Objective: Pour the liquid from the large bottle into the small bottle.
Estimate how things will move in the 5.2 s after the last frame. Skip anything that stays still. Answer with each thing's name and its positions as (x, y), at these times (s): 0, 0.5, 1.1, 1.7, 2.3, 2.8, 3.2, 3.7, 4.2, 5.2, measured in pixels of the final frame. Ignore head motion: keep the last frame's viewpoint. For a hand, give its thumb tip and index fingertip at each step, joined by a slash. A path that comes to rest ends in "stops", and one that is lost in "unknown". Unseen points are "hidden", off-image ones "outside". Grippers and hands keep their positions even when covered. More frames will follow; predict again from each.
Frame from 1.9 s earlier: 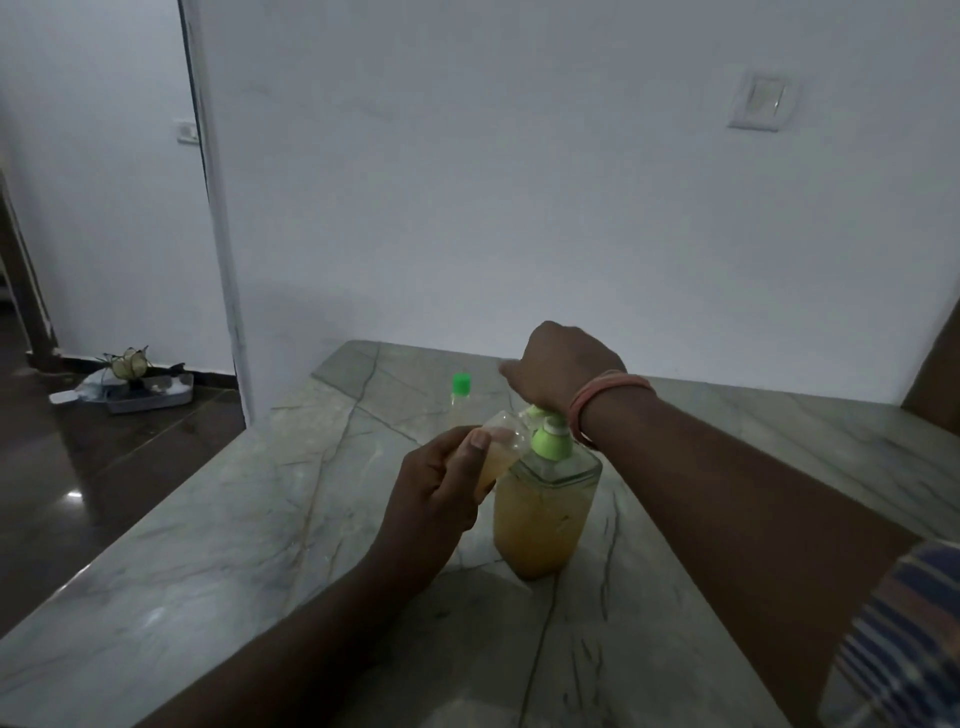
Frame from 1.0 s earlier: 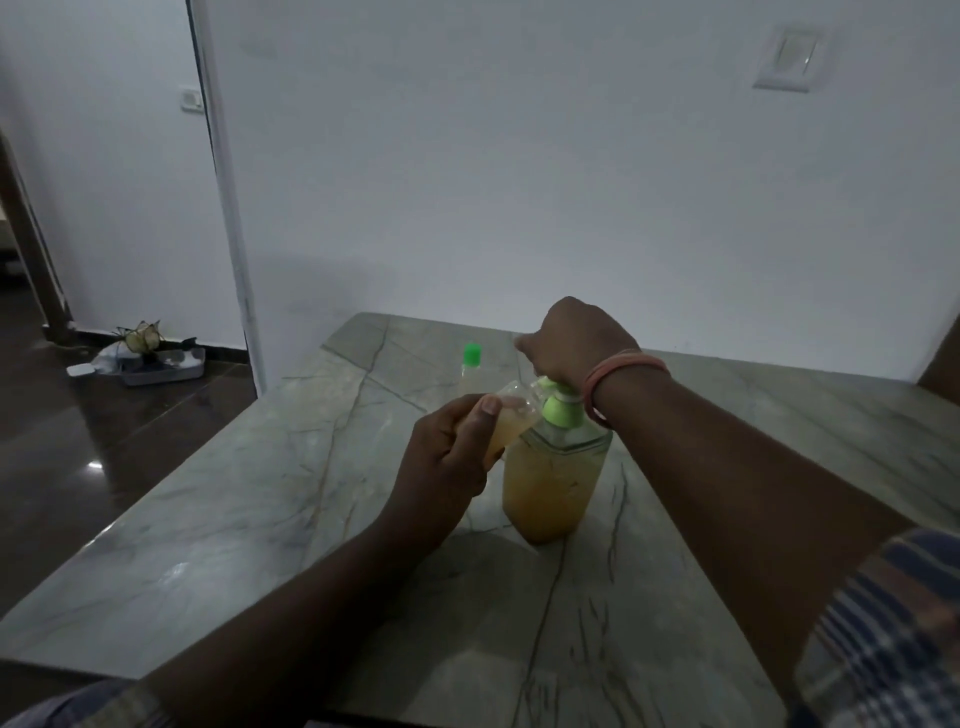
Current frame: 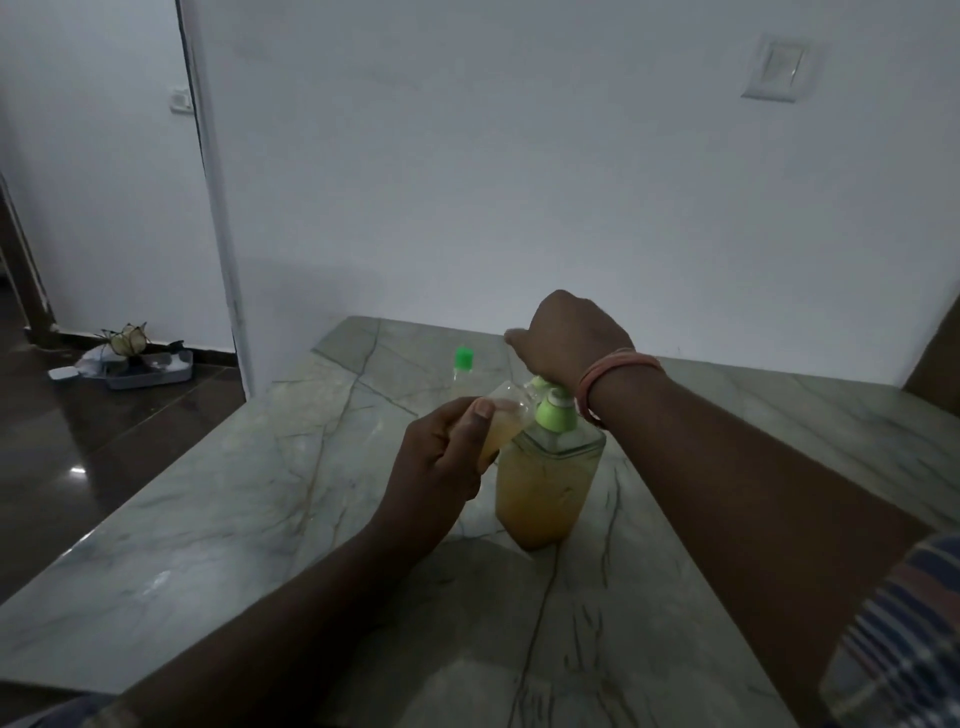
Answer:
left hand: (484, 398)/(517, 406) (483, 401)/(510, 409) (488, 398)/(521, 407) (494, 394)/(521, 410) (459, 386)/(504, 394) (465, 387)/(506, 404) (461, 390)/(504, 399) (453, 384)/(501, 392) (459, 389)/(504, 397) (465, 391)/(503, 393)

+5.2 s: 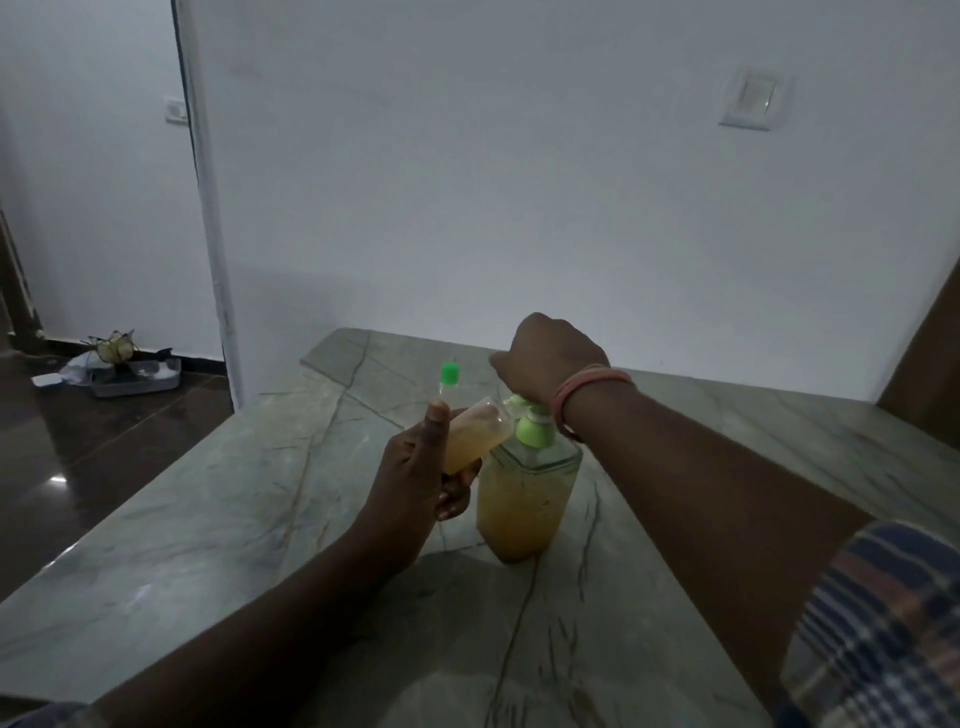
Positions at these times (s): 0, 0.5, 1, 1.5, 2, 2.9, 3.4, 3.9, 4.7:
left hand: (446, 408)/(484, 410) (449, 407)/(482, 413) (446, 407)/(481, 421) (448, 406)/(483, 426) (451, 407)/(483, 431) (449, 407)/(480, 432) (447, 406)/(480, 430) (450, 407)/(480, 431) (452, 408)/(478, 438)

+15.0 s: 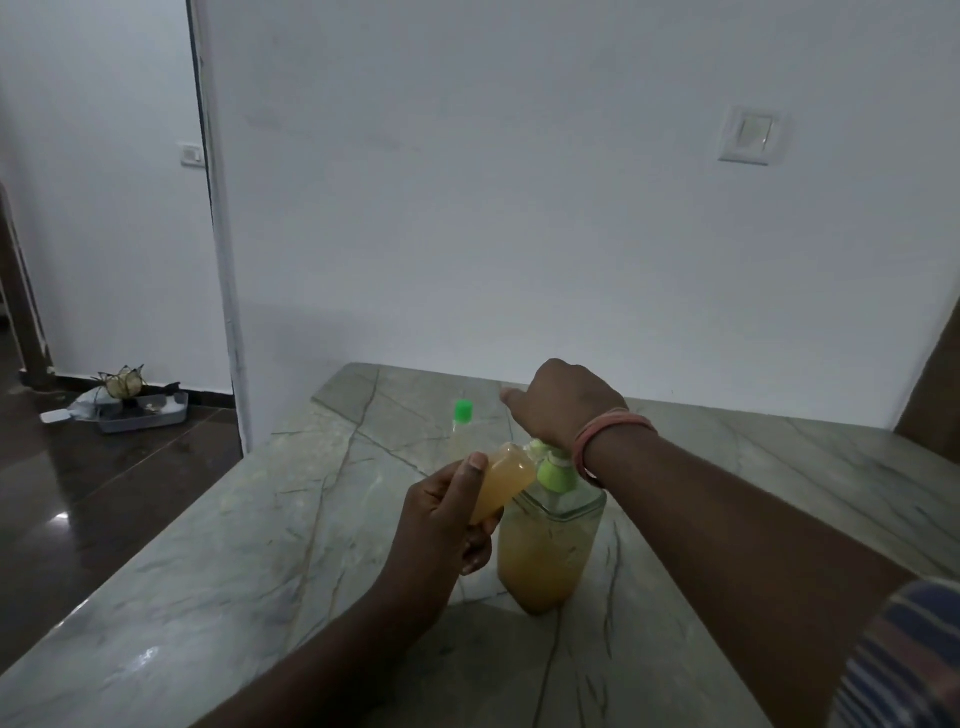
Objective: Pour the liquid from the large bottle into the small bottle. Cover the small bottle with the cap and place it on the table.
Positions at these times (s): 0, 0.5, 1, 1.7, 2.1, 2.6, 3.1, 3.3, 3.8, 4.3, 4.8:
small clear plastic bottle: (499, 483) (498, 486) (499, 483) (497, 481) (495, 477) (346, 473) (342, 498) (344, 506) (351, 516) (357, 521) (364, 530)
small white bottle cap: hidden hidden hidden hidden hidden (398, 542) (400, 526) (413, 484) (389, 482) (391, 482) (374, 493)
left hand: (477, 462)/(502, 489) (477, 464)/(499, 489) (480, 462)/(501, 490) (476, 463)/(500, 490) (480, 456)/(501, 463) (341, 484)/(358, 457) (353, 508)/(336, 479) (357, 517)/(339, 487) (368, 524)/(350, 491) (377, 532)/(356, 497) (380, 546)/(364, 499)
right hand: (507, 387)/(537, 406) (521, 384)/(542, 408) (524, 392)/(540, 411) (515, 384)/(541, 407) (536, 336)/(537, 382) (427, 380)/(441, 418) (397, 527)/(401, 521) (414, 488)/(412, 472) (391, 488)/(387, 463) (404, 489)/(381, 458) (395, 498)/(368, 470)

